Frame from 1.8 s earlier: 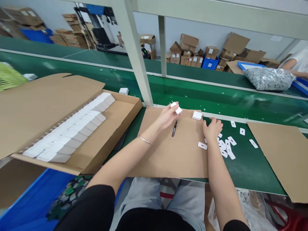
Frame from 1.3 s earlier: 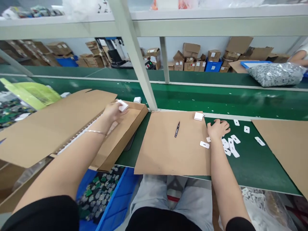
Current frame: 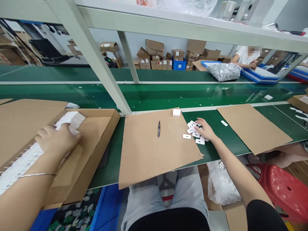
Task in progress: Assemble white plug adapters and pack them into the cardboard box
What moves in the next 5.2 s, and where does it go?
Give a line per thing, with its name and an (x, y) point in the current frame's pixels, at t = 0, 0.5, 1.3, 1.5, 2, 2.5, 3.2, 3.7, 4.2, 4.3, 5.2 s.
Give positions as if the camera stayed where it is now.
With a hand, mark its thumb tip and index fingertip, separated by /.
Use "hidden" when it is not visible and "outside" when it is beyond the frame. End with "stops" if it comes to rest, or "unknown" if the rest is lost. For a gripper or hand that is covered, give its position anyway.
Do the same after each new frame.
white plug adapter: (177, 112) (177, 112) (177, 112) (177, 112) (176, 118) (152, 119) (150, 119) (151, 121) (153, 121) (152, 121) (151, 123)
pile of white end caps: (196, 131) (204, 132) (207, 129) stops
white slotted end cap: hidden hidden hidden hidden hidden hidden hidden hidden (161, 118) (158, 120) (152, 124)
left hand: (81, 130)/(67, 127) (158, 177)/(161, 160) (164, 167)/(162, 159) (175, 138)/(177, 133) (176, 120)/(176, 115) (157, 123)/(149, 112) (158, 122)/(149, 117) (158, 123)/(150, 119) (151, 123)/(152, 121) (148, 122)/(150, 121) (149, 123)/(148, 120)
right hand: (195, 127)/(194, 123) (195, 127)/(192, 122) (195, 123)/(196, 120) (196, 121)/(198, 119) (197, 121)/(199, 121) (169, 118)/(172, 119) (164, 115)/(164, 113) (167, 113)/(164, 115) (160, 118)/(158, 119) (157, 120)/(156, 121) (151, 127)/(149, 122)

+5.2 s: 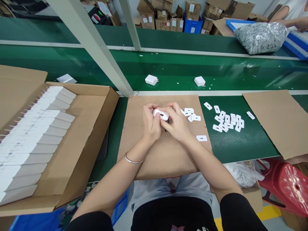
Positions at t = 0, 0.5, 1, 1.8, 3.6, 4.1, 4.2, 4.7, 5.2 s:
white plug adapter: (161, 115) (158, 112) (160, 113) (164, 111) hidden (134, 114) (130, 118) (63, 92) (63, 96)
white plug adapter: (151, 80) (151, 80) (151, 80) (151, 80) (151, 80) (151, 80) (151, 80) (216, 79) (186, 123)
left hand: (157, 113)/(156, 107) (155, 111)/(154, 106) (156, 111)/(160, 109) (161, 109)/(166, 108) unknown
right hand: (159, 118)/(157, 111) (160, 115)/(156, 105) (163, 107)/(159, 113) (167, 106)/(172, 117) (174, 116)/(172, 103) (198, 92)/(202, 85) (201, 90)/(205, 81) (215, 87)/(219, 81) (193, 125)/(189, 115)

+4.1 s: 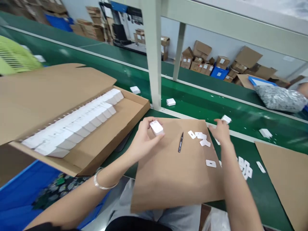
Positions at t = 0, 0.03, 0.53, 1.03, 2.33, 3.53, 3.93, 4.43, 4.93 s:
white plug adapter: (156, 127) (152, 129) (116, 95) (117, 98) (115, 107) stops
white plug adapter: (226, 119) (226, 119) (228, 121) (194, 150) (182, 154) (182, 137) (183, 136) (173, 128) (177, 132)
black tweezers: (180, 142) (180, 142) (180, 142) (180, 142) (180, 142) (180, 142) (180, 142) (188, 139) (196, 137)
white slotted end cap: hidden hidden hidden hidden (198, 139) (191, 137) (192, 136) (175, 149) (175, 149)
left hand: (162, 132)/(157, 122) (159, 133)/(154, 123) (121, 101)/(117, 91) (132, 117)/(128, 106) (176, 154)/(179, 144) (182, 138)/(183, 134) (183, 139)/(182, 135) (178, 131)/(174, 125) (178, 136)/(180, 129)
right hand: (210, 126)/(214, 121) (213, 125)/(217, 119) (225, 126)/(230, 122) (198, 153)/(197, 143) (197, 135)/(201, 135) (192, 135)/(190, 135) (193, 134)/(191, 134) (186, 140)/(186, 133) (198, 136)/(198, 132)

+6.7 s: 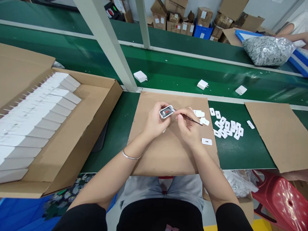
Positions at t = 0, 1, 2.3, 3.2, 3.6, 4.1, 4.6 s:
white plug adapter: (167, 112) (167, 113) (165, 108) (160, 106) (158, 105) (156, 105) (169, 114)
white plug adapter: (140, 76) (140, 76) (140, 76) (179, 85) (180, 106) stops
black tweezers: (189, 118) (189, 119) (191, 112) stops
white slotted end cap: (163, 128) (163, 128) (163, 128) (163, 128) (163, 128) (167, 121) (175, 114)
left hand: (170, 117)/(169, 108) (168, 118)/(169, 109) (167, 112)/(163, 104) unknown
right hand: (179, 114)/(174, 115) (178, 115)/(174, 116) (189, 111)/(183, 108) (181, 90)/(183, 85) (163, 131)/(168, 122) (164, 124)/(164, 119) (175, 117)/(172, 110)

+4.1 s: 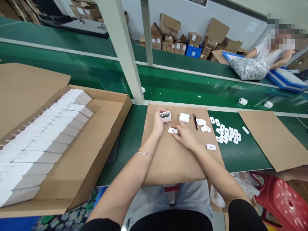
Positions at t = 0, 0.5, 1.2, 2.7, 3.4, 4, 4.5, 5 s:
white plug adapter: (165, 117) (177, 124) (179, 124) (182, 127) (176, 124) (141, 91) (87, 101) (86, 99)
white slotted end cap: (173, 130) (183, 124) (180, 124) (184, 128) hidden hidden hidden hidden
left hand: (159, 107)/(165, 113) (176, 117)/(178, 120) (183, 125)/(180, 120) (187, 128)/(179, 129) (178, 123)/(179, 117) (147, 89)/(136, 86) (101, 105)/(94, 104) (120, 95)/(112, 92)
right hand: (172, 133)/(172, 129) (184, 127)/(181, 121) (185, 119)/(181, 119) (189, 122)/(192, 131) (193, 120)/(188, 117) (198, 120)/(199, 116) (198, 120)/(199, 116) (203, 122)/(199, 116)

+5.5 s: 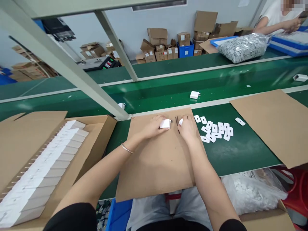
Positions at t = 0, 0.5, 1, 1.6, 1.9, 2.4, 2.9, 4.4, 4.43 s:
white plug adapter: (165, 124) (159, 124) (160, 127) (160, 127) (160, 126) (163, 125) (170, 124) (167, 122) (167, 122)
white slotted end cap: (181, 122) (178, 118) (165, 120) (159, 124) (159, 124) (161, 124) hidden (166, 124) (165, 124)
left hand: (169, 129)/(169, 121) (165, 127)/(157, 119) (165, 128)/(160, 120) (166, 128)/(160, 122) (165, 127)/(161, 122) (169, 125)/(163, 120) (169, 123)/(169, 123) (160, 123)/(162, 126) (161, 123)/(162, 126)
right hand: (181, 123)/(182, 118) (178, 120)/(175, 116) (164, 123)/(163, 120) (159, 127)/(158, 126) (160, 126)/(158, 126) (160, 128)/(157, 118) (163, 104)/(161, 94) (166, 119)/(164, 119) (166, 119)/(164, 119)

